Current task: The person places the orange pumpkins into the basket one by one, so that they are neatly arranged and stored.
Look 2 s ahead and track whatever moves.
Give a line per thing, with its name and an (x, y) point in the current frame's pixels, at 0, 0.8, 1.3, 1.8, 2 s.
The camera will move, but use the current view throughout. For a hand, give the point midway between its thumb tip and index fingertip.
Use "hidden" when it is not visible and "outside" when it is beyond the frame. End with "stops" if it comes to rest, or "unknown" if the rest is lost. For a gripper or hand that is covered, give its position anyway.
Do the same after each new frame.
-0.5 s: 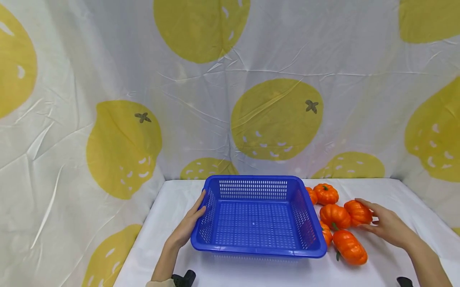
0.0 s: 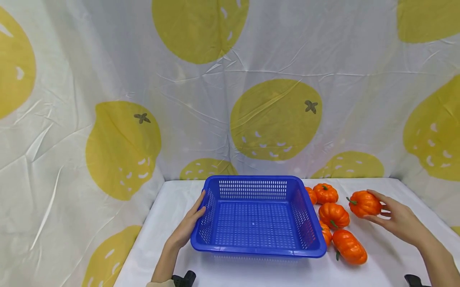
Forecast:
orange pumpkin: (364, 205) (325, 181) (293, 172) (262, 170) (252, 173)
right hand: (372, 207) (337, 181) (303, 171) (271, 168) (261, 170)

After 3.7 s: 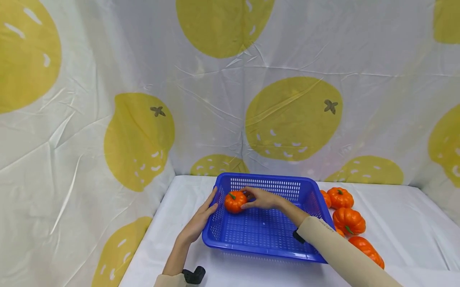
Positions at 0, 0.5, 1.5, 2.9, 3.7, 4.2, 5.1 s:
orange pumpkin: (339, 199) (339, 199) (339, 199) (339, 199) (339, 199) (341, 200) (341, 189)
right hand: (244, 201) (250, 195) (296, 175) (358, 194) (355, 199) (350, 199) (352, 189)

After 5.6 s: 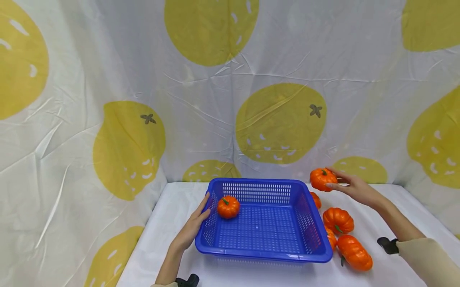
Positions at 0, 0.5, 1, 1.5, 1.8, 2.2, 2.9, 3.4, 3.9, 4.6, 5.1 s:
orange pumpkin: (323, 179) (307, 173) (288, 173) (260, 182) (253, 186) (249, 192) (252, 205) stops
right hand: (334, 178) (318, 171) (297, 170) (267, 179) (260, 182) (256, 189) (258, 203) (258, 206) (258, 205) (261, 192) (289, 174)

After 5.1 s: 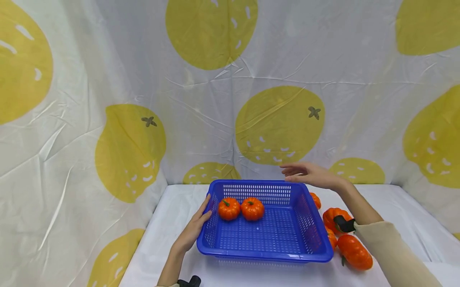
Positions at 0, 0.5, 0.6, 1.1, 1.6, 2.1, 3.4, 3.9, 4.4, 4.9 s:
orange pumpkin: (336, 219) (336, 219) (336, 219) (336, 219) (338, 220) (339, 220) (343, 217) (347, 216) (351, 203) (341, 192)
right hand: (289, 175) (329, 188) (336, 193) (352, 210) (349, 214) (350, 213) (352, 215) (357, 216) (363, 203) (354, 191)

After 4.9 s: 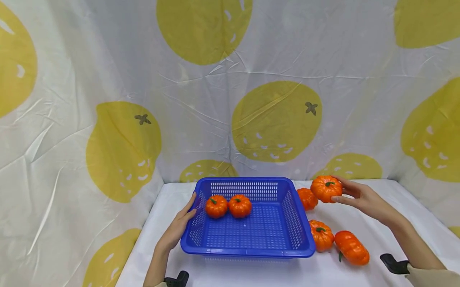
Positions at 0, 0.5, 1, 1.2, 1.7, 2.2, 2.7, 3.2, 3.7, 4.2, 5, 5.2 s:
orange pumpkin: (326, 189) (295, 189) (279, 191) (274, 191) (268, 194) (266, 201) (264, 204) stops
large orange pumpkin: (352, 248) (352, 248) (352, 248) (352, 248) (352, 248) (352, 248) (352, 248) (352, 248) (352, 248) (352, 248) (352, 248) (365, 252)
right hand: (338, 188) (306, 187) (287, 188) (283, 188) (274, 191) (271, 198) (269, 202) (270, 203) (271, 204) (274, 197) (321, 191) (326, 192)

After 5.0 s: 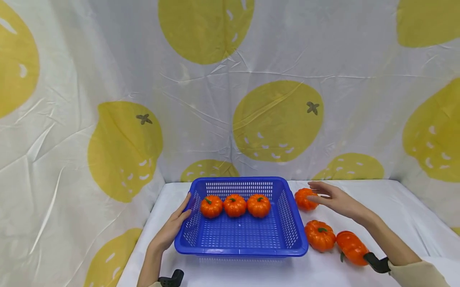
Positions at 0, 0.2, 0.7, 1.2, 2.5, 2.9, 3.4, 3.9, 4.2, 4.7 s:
orange pumpkin: (306, 199) (306, 199) (306, 199) (306, 199) (307, 199) (313, 199) (319, 201) (326, 202) (333, 204) (330, 203)
large orange pumpkin: (353, 248) (354, 248) (358, 239) (349, 231) stops
right hand: (314, 191) (319, 192) (325, 194) (322, 197) (316, 199) (322, 198) (326, 199) (332, 200) (337, 200) (333, 201)

